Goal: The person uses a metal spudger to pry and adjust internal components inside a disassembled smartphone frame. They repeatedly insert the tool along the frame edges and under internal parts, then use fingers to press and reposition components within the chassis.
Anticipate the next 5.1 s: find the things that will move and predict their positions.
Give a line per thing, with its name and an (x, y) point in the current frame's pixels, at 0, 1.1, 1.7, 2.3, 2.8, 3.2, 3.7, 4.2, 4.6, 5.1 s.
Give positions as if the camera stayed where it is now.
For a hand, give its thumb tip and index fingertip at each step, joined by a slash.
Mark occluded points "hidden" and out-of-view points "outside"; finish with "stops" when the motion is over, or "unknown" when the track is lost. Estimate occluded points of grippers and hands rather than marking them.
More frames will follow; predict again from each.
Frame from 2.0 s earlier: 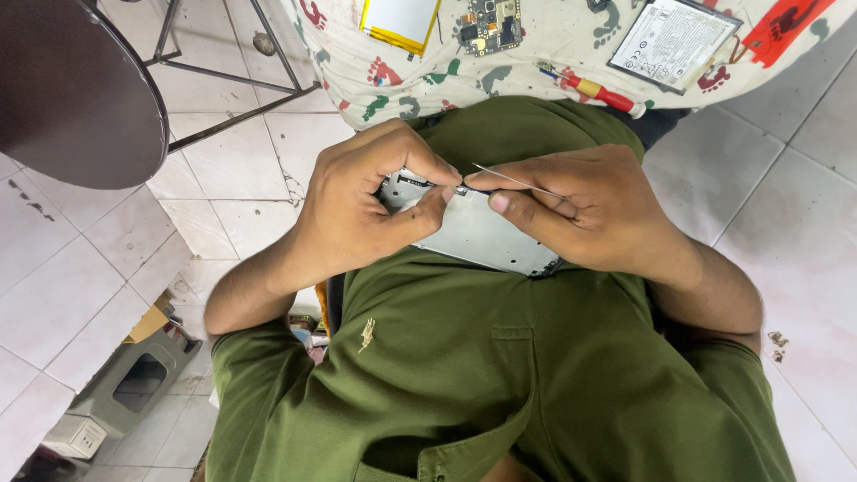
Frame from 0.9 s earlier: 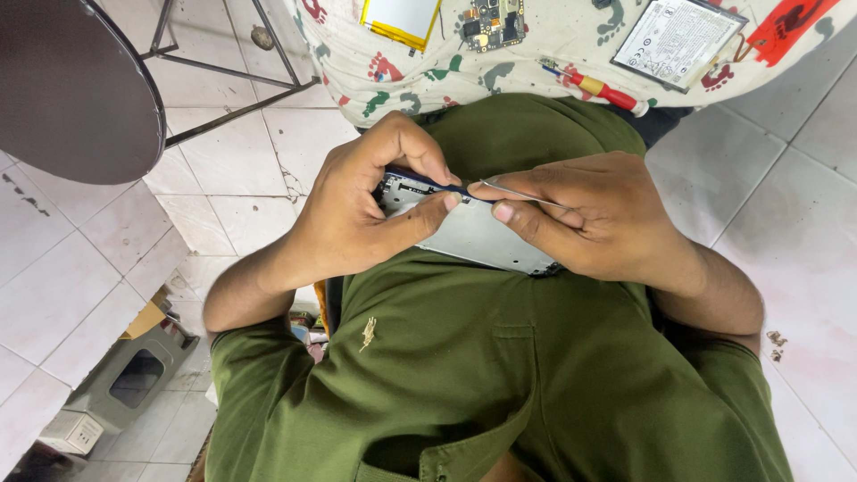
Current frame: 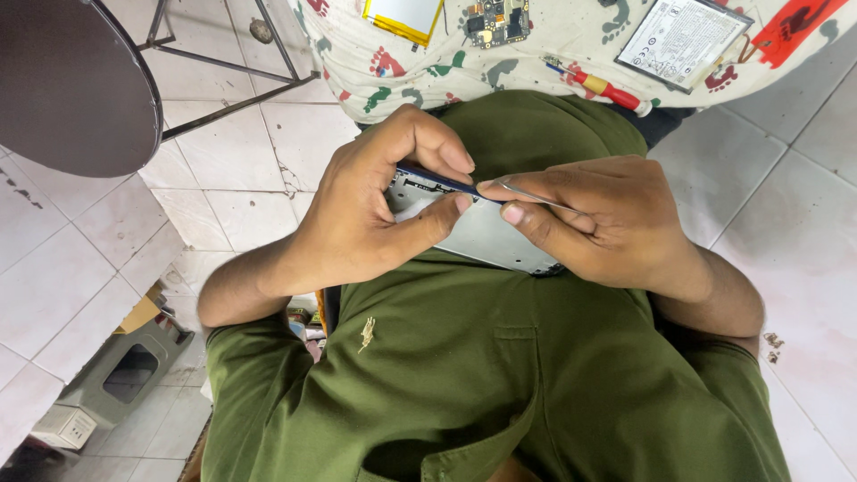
smartphone frame with silver plate: (474, 224) (479, 211) (481, 211) (486, 209) (488, 210) (498, 206) (495, 199) (496, 200) (498, 200) (504, 211)
flat metal spudger: (542, 198) (533, 154) (531, 171) (541, 169) (548, 163) (564, 128) (547, 103) (538, 128) (555, 126) (559, 154)
left hand: (461, 202)/(451, 164) (463, 172)/(452, 148) (465, 177)/(440, 162) (472, 182)/(458, 148) (474, 182)/(457, 145) (475, 171)/(466, 124) (477, 161)/(482, 104) (477, 159)/(486, 101) (477, 160)/(478, 103) (477, 177)/(466, 120)
right hand: (508, 215)/(494, 183) (507, 185)/(490, 154) (514, 194)/(496, 155) (517, 196)/(499, 155) (519, 195)/(501, 153) (525, 172)/(510, 151) (506, 152)/(500, 131) (504, 144)/(502, 133) (516, 163)/(505, 139) (524, 199)/(506, 156)

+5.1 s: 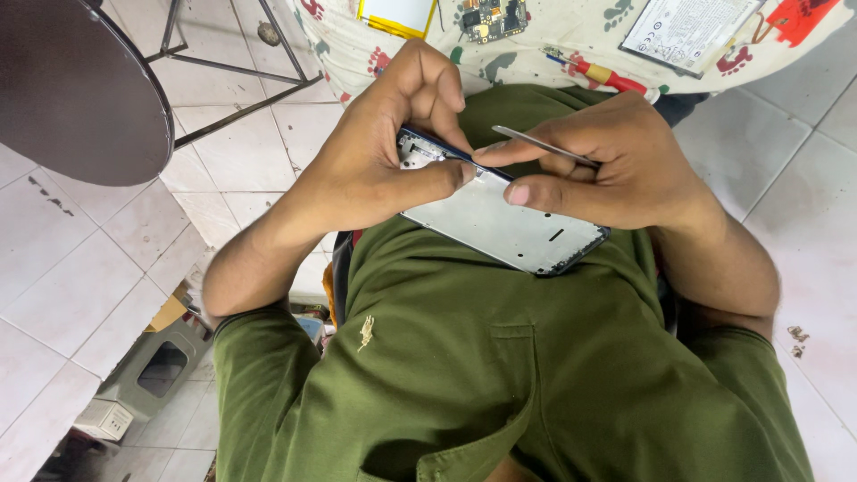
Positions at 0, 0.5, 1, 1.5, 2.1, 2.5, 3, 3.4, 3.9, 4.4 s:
smartphone frame with silver plate: (491, 208) (490, 198) (489, 200) (485, 201) (485, 201) (487, 202) (495, 204) (532, 243) (520, 255) (506, 283)
flat metal spudger: (546, 146) (543, 111) (542, 144) (541, 152) (543, 151) (548, 153) (564, 104) (630, 118) (625, 156) (590, 211)
left hand: (462, 173)/(446, 116) (462, 155)/(449, 96) (461, 156)/(445, 99) (462, 161)/(444, 102) (458, 162)/(440, 106) (462, 163)/(443, 108) (465, 142)/(466, 69) (487, 153)/(498, 60) (487, 169)/(491, 63) (483, 215)/(482, 102)
right hand: (513, 194)/(492, 151) (506, 181)/(487, 137) (513, 193)/(490, 146) (512, 191)/(489, 154) (512, 190)/(492, 154) (517, 189)/(499, 157) (538, 162)/(514, 136) (578, 209)/(556, 155) (569, 241)/(555, 175) (551, 285)/(535, 218)

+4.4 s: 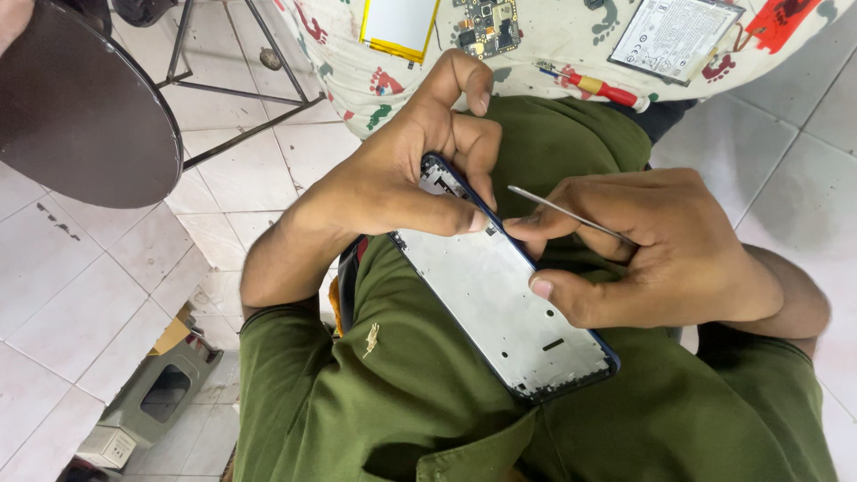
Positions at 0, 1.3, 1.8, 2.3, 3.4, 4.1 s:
flat metal spudger: (573, 214) (571, 217) (568, 238) (573, 171) (574, 216) (563, 249)
left hand: (475, 221)/(471, 118) (469, 218)/(477, 117) (462, 218)/(476, 120) (475, 222)/(494, 119) stops
right hand: (541, 285)/(523, 222) (537, 275)/(523, 217) (537, 278)/(515, 225) (532, 234)/(524, 212) (520, 232)/(530, 208) (513, 230)/(531, 208)

